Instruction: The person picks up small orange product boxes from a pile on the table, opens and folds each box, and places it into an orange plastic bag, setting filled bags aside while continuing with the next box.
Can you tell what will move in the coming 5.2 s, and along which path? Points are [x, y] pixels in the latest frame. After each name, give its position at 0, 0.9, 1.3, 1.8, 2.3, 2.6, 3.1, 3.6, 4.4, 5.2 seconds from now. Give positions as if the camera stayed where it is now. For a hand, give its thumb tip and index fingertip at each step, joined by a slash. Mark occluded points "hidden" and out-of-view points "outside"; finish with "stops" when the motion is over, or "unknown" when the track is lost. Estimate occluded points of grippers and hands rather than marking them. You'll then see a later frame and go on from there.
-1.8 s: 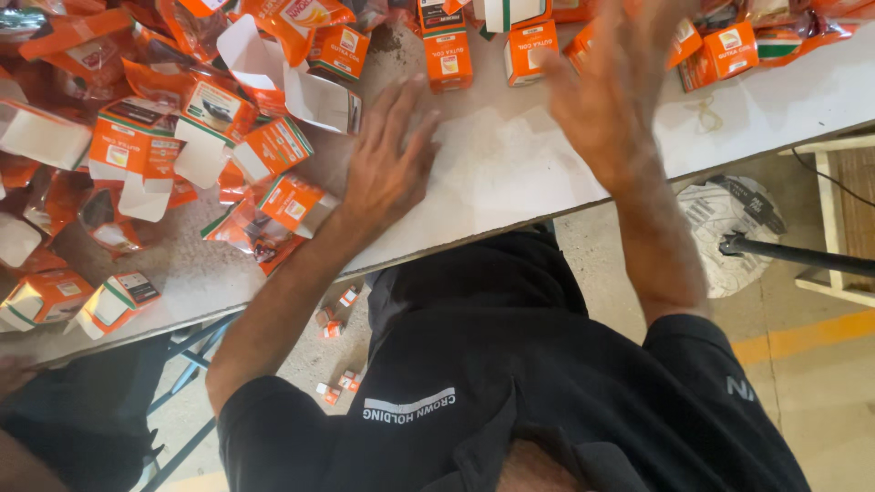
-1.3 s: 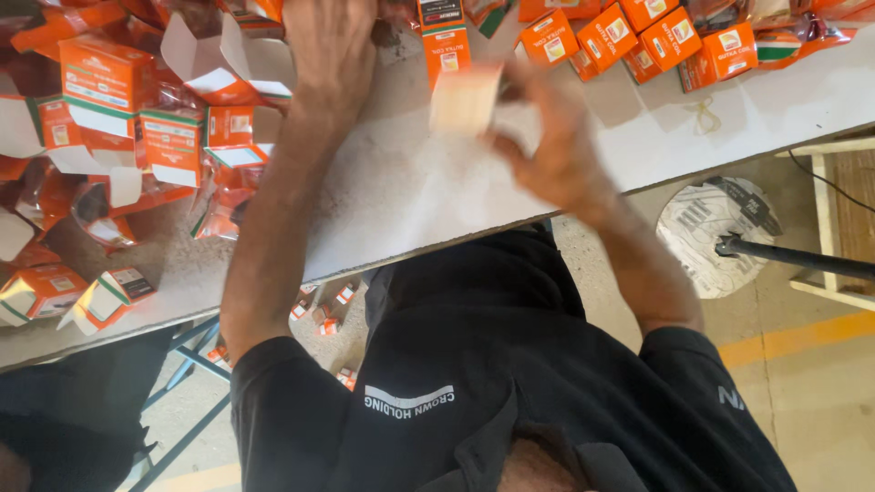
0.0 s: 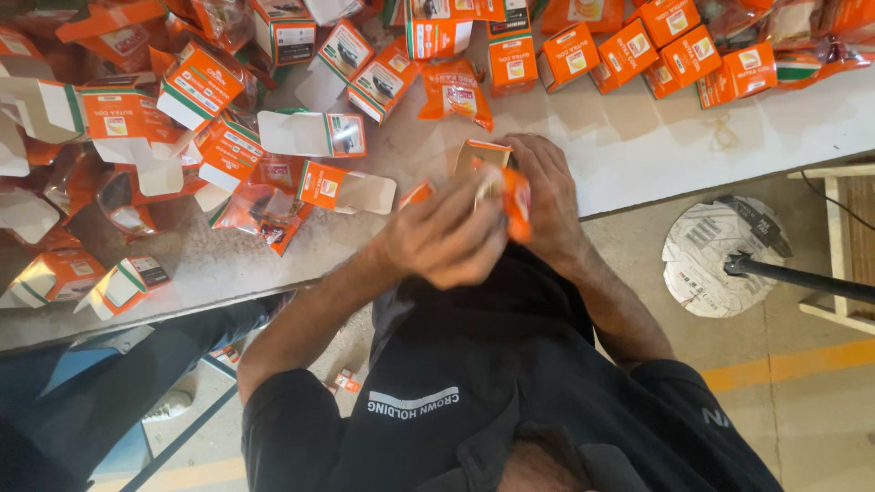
small orange product box: [484, 161] [491, 149] [456, 176] [507, 163] [512, 158] [488, 170] [483, 166] [482, 169] [500, 176] [627, 59]
orange plastic pouch: [506, 198] hidden hidden hidden [506, 160] [491, 172] hidden hidden hidden hidden
small orange product box: hidden hidden hidden [407, 145] [407, 145] [407, 145] [407, 145] [407, 145] [407, 145] [404, 120]
left hand: [489, 218]/[495, 221] [500, 174]/[486, 158] [426, 122]/[407, 96] [483, 219]/[491, 158] [502, 212]/[508, 181] [491, 169]/[482, 142] [454, 184]/[478, 150] [481, 161]/[481, 155] [484, 196]/[482, 180] [409, 151]/[381, 94]
right hand: [495, 187]/[506, 137] [488, 190]/[504, 133] [482, 192]/[493, 136] [494, 190]/[527, 122] [500, 188]/[521, 116] [491, 198]/[535, 117] [494, 195]/[486, 162] [491, 195]/[492, 161] [490, 196]/[503, 144] [530, 137]/[599, 72]

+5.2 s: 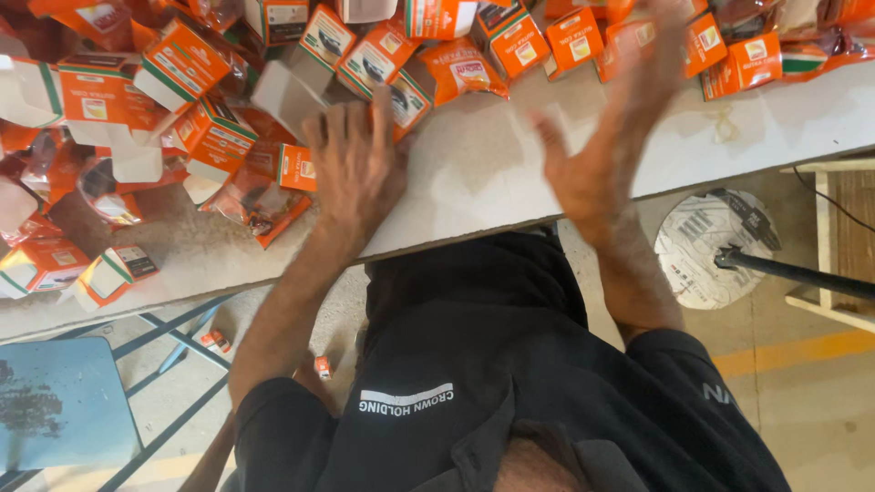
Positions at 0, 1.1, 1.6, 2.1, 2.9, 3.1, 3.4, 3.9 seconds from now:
small orange product box: [403, 107] [497, 184] [516, 167] [519, 160] [489, 158] [488, 164] stops
orange plastic pouch: [462, 71] [459, 103] [474, 177] [487, 180] [462, 171] hidden hidden hidden
left hand: [406, 140]/[377, 79] [458, 126]/[456, 99] [469, 199]/[448, 216] [475, 175]/[477, 153] [442, 166]/[464, 144] [472, 164]/[471, 150] [467, 205]/[475, 169] [467, 208]/[465, 187]
right hand: [530, 127]/[603, 61] [479, 206]/[489, 154] [490, 193]/[486, 150] [479, 197]/[485, 143] [476, 190]/[483, 159] [475, 192]/[482, 162] [475, 186]/[504, 160] [478, 191]/[493, 151]

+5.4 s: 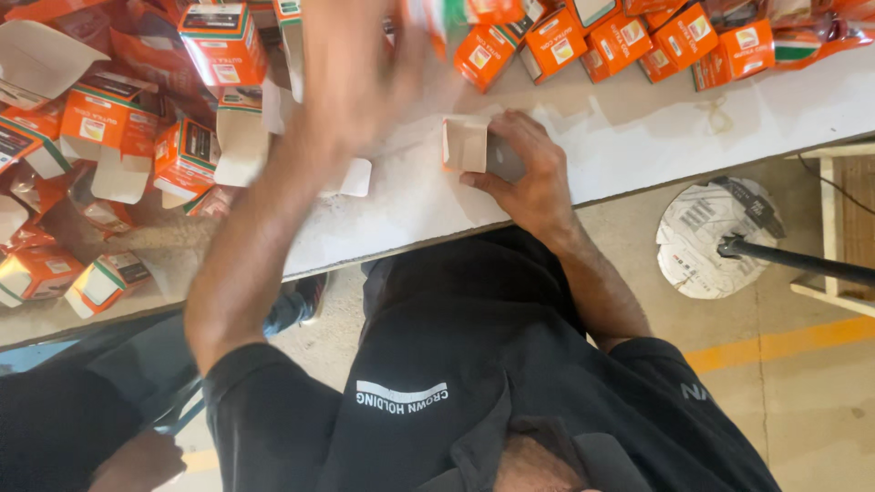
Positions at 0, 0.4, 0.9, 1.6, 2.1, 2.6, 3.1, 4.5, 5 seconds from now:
small orange product box: [466, 144] [491, 161] [468, 147] [461, 143] [462, 155] [469, 164] [472, 163] hidden hidden
orange plastic pouch: hidden [467, 167] [465, 157] [455, 146] hidden hidden hidden hidden hidden
orange plastic pouch: hidden hidden hidden hidden hidden hidden hidden outside [463, 172]
right hand: [470, 173]/[492, 124] [477, 174]/[485, 135] [469, 185]/[482, 131] [471, 183]/[472, 133] [465, 181]/[478, 143] [472, 173]/[493, 155] [467, 180]/[494, 150] [474, 176]/[485, 114] [461, 191]/[472, 133]

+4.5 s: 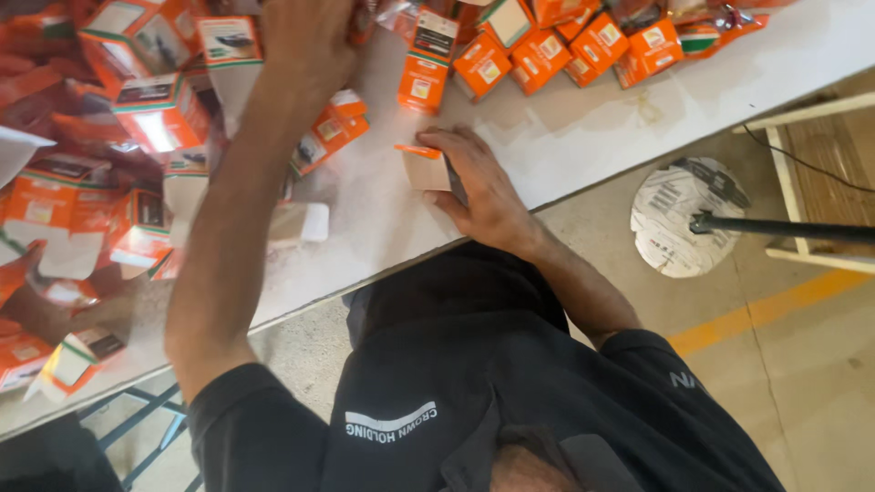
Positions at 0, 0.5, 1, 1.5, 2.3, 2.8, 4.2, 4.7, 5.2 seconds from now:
small orange product box: [428, 168] [420, 175] [406, 180] [410, 182] [408, 180] [415, 186] hidden hidden hidden
orange plastic pouch: [364, 19] [417, 195] [409, 182] [411, 187] [402, 184] hidden hidden hidden hidden
small orange product box: hidden hidden hidden hidden hidden hidden [420, 157] [417, 172] [427, 173]
left hand: [355, 27]/[350, 3] [415, 197]/[417, 179] [409, 203]/[395, 183] [414, 196]/[415, 169] [379, 181]/[399, 170] [400, 197]/[408, 164] [397, 121]/[384, 99] unknown
right hand: [431, 196]/[429, 137] [422, 213]/[421, 157] [420, 219]/[421, 159] [417, 213]/[416, 159] [415, 210]/[414, 171] [419, 209]/[437, 181] [440, 145]/[445, 104] [422, 202]/[421, 147] [431, 200]/[435, 148]

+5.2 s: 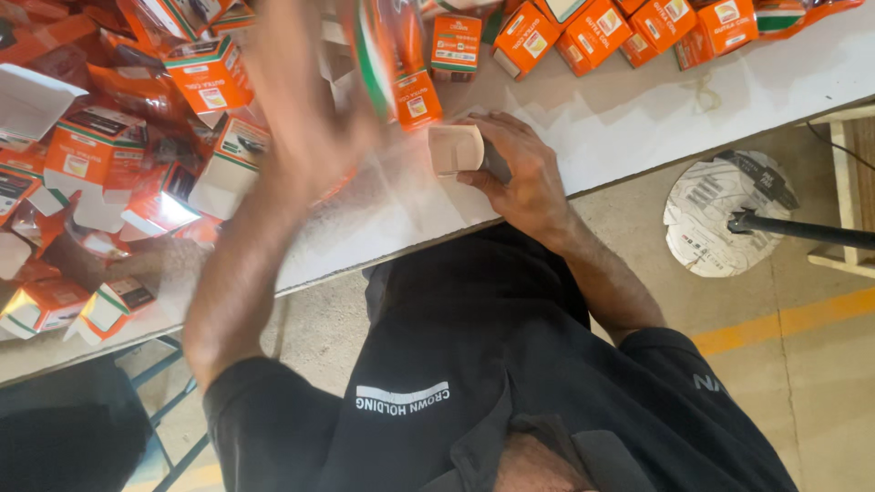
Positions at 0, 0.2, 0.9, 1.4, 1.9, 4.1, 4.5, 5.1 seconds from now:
small orange product box: [458, 149] [461, 162] [442, 167] [435, 161] [443, 168] hidden hidden hidden
orange plastic pouch: hidden [450, 193] [441, 170] [430, 167] hidden hidden hidden hidden
small orange product box: hidden hidden hidden hidden hidden [455, 160] [460, 175] [432, 173]
orange plastic pouch: hidden hidden hidden hidden hidden hidden [373, 50] [348, 183]
right hand: [460, 177]/[469, 123] [464, 178]/[458, 135] [454, 192]/[464, 139] [452, 191]/[443, 153] [452, 190]/[456, 157] [449, 187]/[455, 126] [449, 214]/[459, 152] [440, 204]/[441, 142]

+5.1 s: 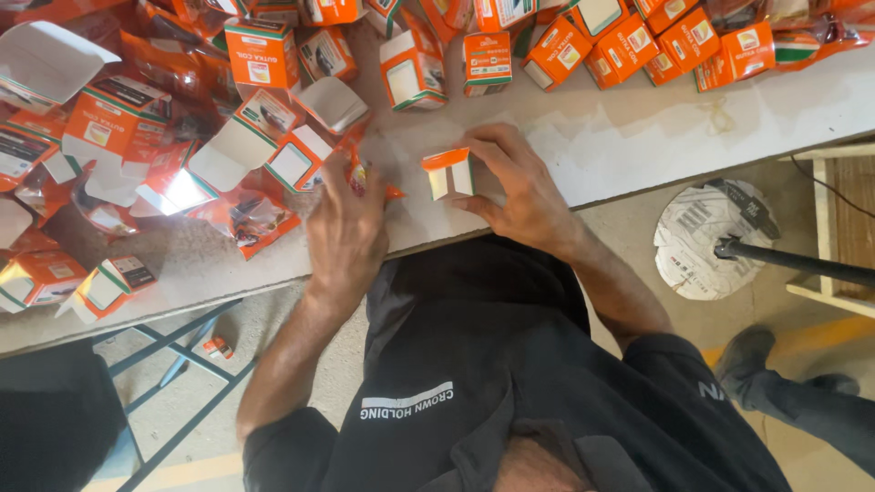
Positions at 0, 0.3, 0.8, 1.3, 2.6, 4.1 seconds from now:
orange plastic pouch: [364, 178] [404, 238] [421, 230] [442, 264] [439, 182] [436, 179]
left hand: [371, 198]/[371, 175] [429, 241]/[408, 229] [428, 242]/[425, 211] [438, 288]/[446, 253] [424, 192]/[428, 164] [448, 164]/[440, 145]
right hand: [455, 205]/[462, 143] [454, 208]/[469, 155] [450, 203]/[462, 173] [445, 204]/[444, 174] [448, 208]/[453, 165] [451, 197]/[450, 155]

